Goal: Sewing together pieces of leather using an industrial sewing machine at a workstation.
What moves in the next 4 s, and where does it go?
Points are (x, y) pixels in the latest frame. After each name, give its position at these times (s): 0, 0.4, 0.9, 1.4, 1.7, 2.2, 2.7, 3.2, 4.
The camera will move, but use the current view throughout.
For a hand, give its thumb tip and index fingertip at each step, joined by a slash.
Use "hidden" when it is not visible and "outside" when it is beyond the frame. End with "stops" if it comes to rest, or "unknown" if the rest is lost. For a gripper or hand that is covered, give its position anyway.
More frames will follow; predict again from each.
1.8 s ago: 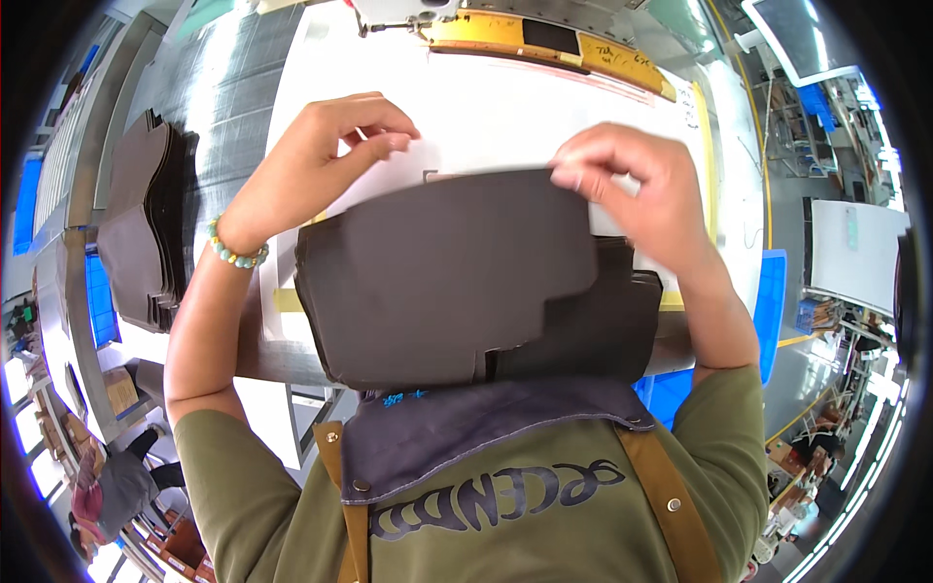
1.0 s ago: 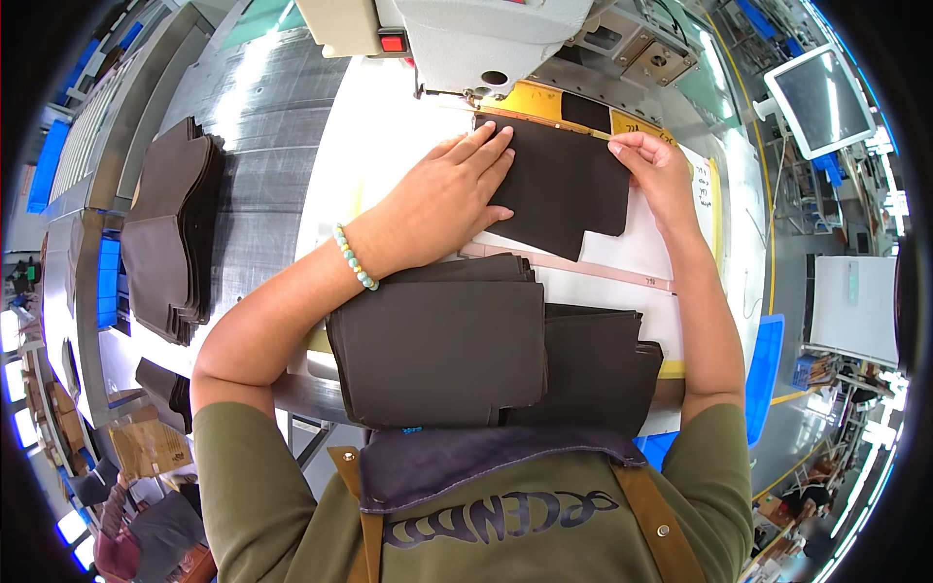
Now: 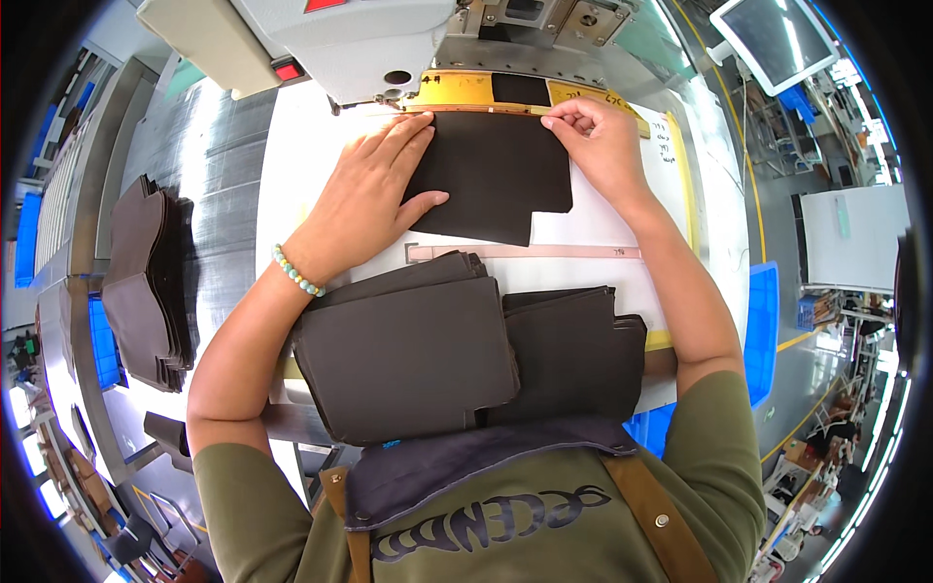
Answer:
left hand: (433, 194)/(428, 128) (438, 192)/(432, 127) (435, 188)/(428, 126) (434, 186)/(430, 136) (441, 191)/(436, 148) (441, 191)/(438, 143) (443, 192)/(434, 140) (442, 189)/(435, 136) (474, 190)/(478, 137)
right hand: (548, 122)/(551, 116) (559, 120)/(558, 111) (517, 165)/(504, 130) (551, 190)/(542, 148) (558, 185)/(551, 144) (557, 186)/(550, 143) (559, 185)/(554, 149) (568, 186)/(557, 146) (567, 182)/(553, 140)

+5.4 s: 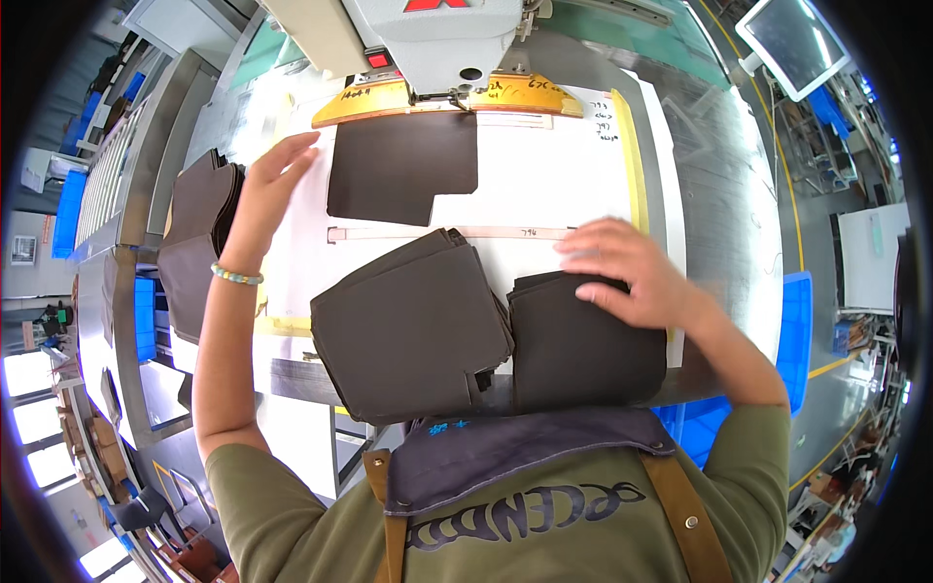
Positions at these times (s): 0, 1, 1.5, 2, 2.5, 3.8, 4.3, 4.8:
dark brown notched leather piece: (404, 165) (520, 159) (232, 189) (202, 254) (204, 248) (196, 233) (195, 242) (195, 242)
dark brown notched leather piece: (583, 343) (583, 343) (583, 343) (583, 343) (583, 343) (583, 343) (580, 347) (612, 321)
left hand: (313, 153)/(317, 138) (462, 142)/(461, 141) (172, 187)/(172, 167) (161, 274)/(155, 259) (162, 241)/(166, 259) (222, 242)/(202, 220) (232, 223)/(213, 206) (383, 260)/(385, 213)
right hand: (585, 294)/(569, 267) (560, 296)/(554, 278) (564, 297)/(556, 282) (564, 292)/(555, 278) (568, 291)/(559, 275) (561, 278)/(554, 261) (594, 296)/(597, 277) (659, 244)/(665, 241)

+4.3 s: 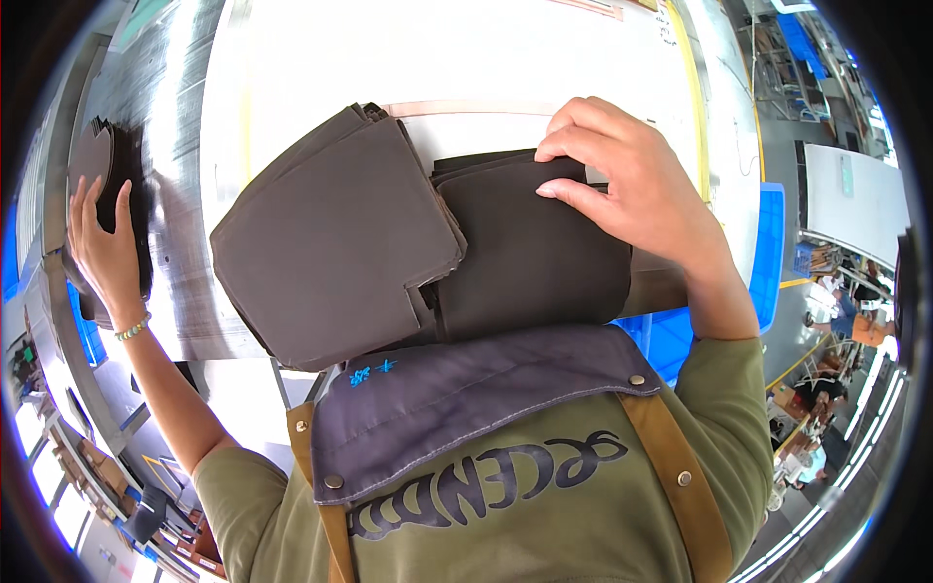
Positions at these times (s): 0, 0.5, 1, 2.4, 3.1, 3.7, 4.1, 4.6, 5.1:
dark brown notched leather piece: (532, 248) (564, 214) (679, 38) outside outside outside outside outside hidden
left hand: (118, 188)/(98, 177) (270, 175)/(267, 116) (368, 200)/(393, 118) (481, 49)/outside (416, 61)/outside (414, 54)/outside (407, 47)/outside (358, 87)/(369, 57) (271, 141)/(278, 108)
right hand: (552, 185)/(555, 161) (637, 121)/(644, 118) (690, 6)/(687, 7) outside (521, 40)/outside (513, 44)/outside (521, 43)/(501, 0) (527, 43)/(507, 23) (441, 122)/(424, 98)

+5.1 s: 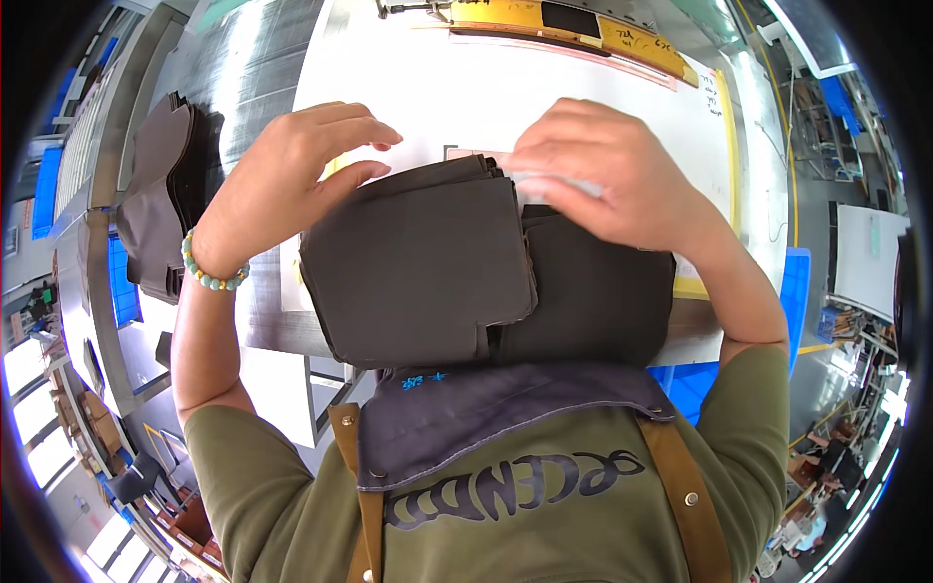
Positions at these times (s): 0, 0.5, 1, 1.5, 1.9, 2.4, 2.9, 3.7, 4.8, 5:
dark brown notched leather piece: (418, 271) (420, 279) (554, 106) (538, 94) (539, 94) (533, 97) (523, 97) (537, 97) stops
left hand: (379, 169)/(390, 140) (375, 171)/(386, 146) (437, 106)/(439, 79) (483, 115)/(479, 65) (477, 109)/(477, 51) (472, 108)/(474, 47) (477, 107)/(470, 43) (473, 108)/(472, 64) stops
right hand: (534, 186)/(522, 163) (500, 206)/(506, 201) (619, 66)/(615, 64) (603, 53)/(601, 55) (597, 53)/(595, 50) (598, 61)/(600, 57) (546, 71)/(520, 53) (620, 112)/(605, 75) (627, 109)/(612, 81) (629, 109)/(613, 81)

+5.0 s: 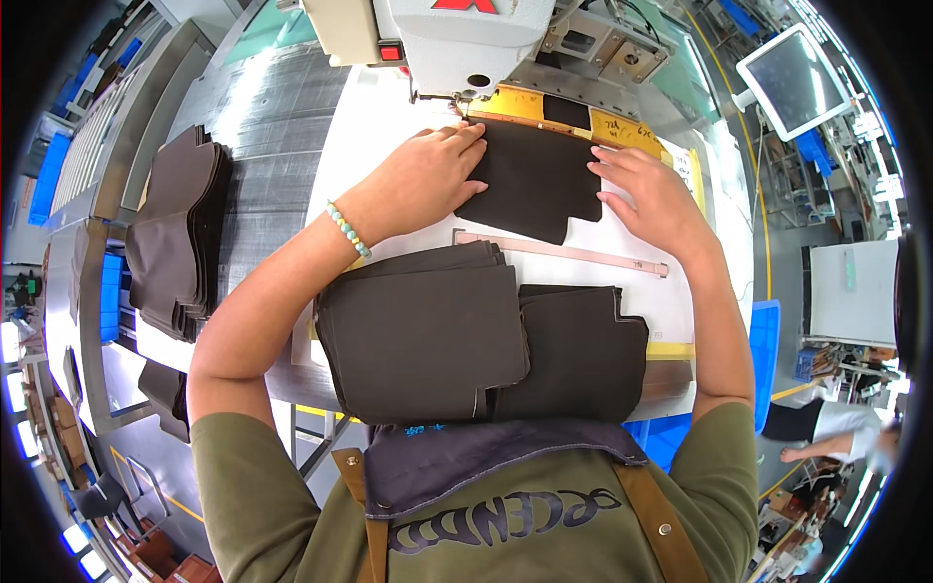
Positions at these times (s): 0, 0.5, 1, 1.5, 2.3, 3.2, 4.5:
dark brown notched leather piece: (531, 179) (523, 175) (520, 177) (492, 173) (489, 180) (521, 175) (161, 244)
left hand: (477, 186)/(477, 144) (475, 182)/(476, 140) (508, 200)/(520, 157) (542, 202)/(553, 159) (416, 146)/(411, 129) (471, 152)/(473, 157) (124, 274)/(119, 250)
right hand: (609, 194)/(597, 168) (602, 202)/(593, 168) (592, 204)/(584, 167) (591, 206)/(581, 168) (656, 317)/(649, 282) (577, 314)/(584, 302) (587, 313)/(587, 302)

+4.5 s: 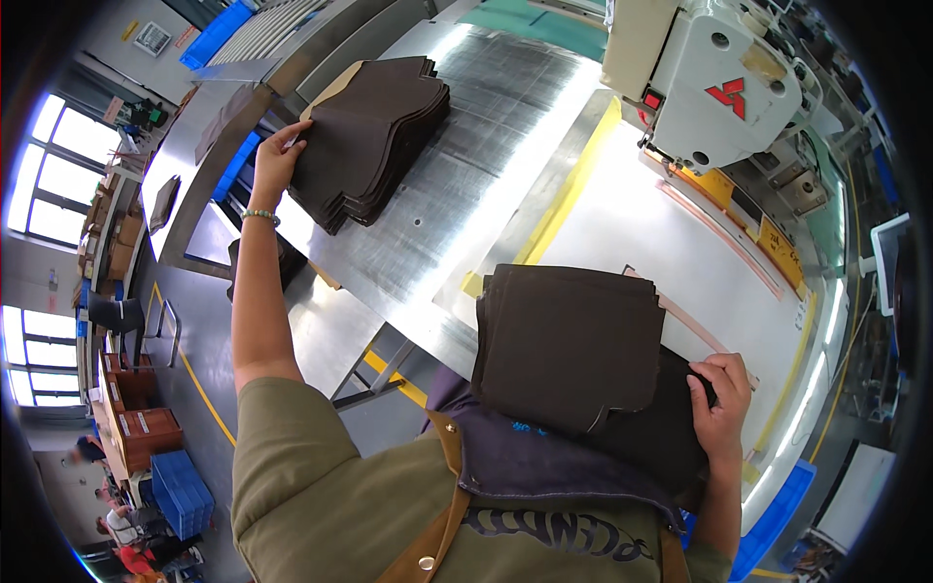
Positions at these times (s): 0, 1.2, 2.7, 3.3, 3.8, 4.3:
dark brown notched leather piece: (357, 138) (352, 112) (419, 124) (419, 124) (419, 124) (390, 141)
dark brown notched leather piece: (659, 430) (632, 427) (790, 319) (776, 268) (770, 286) (770, 271)
left hand: (305, 142)/(311, 121) (324, 114)/(311, 95) (656, 261)/(688, 258) (663, 286)/(692, 278) (463, 49)/(456, 43) (443, 81)/(427, 72)
right hand: (693, 378)/(698, 369) (693, 387)/(705, 375) (817, 275)/(817, 272) (805, 233)/(803, 225) (815, 244)/(815, 231) (805, 230)/(803, 219)

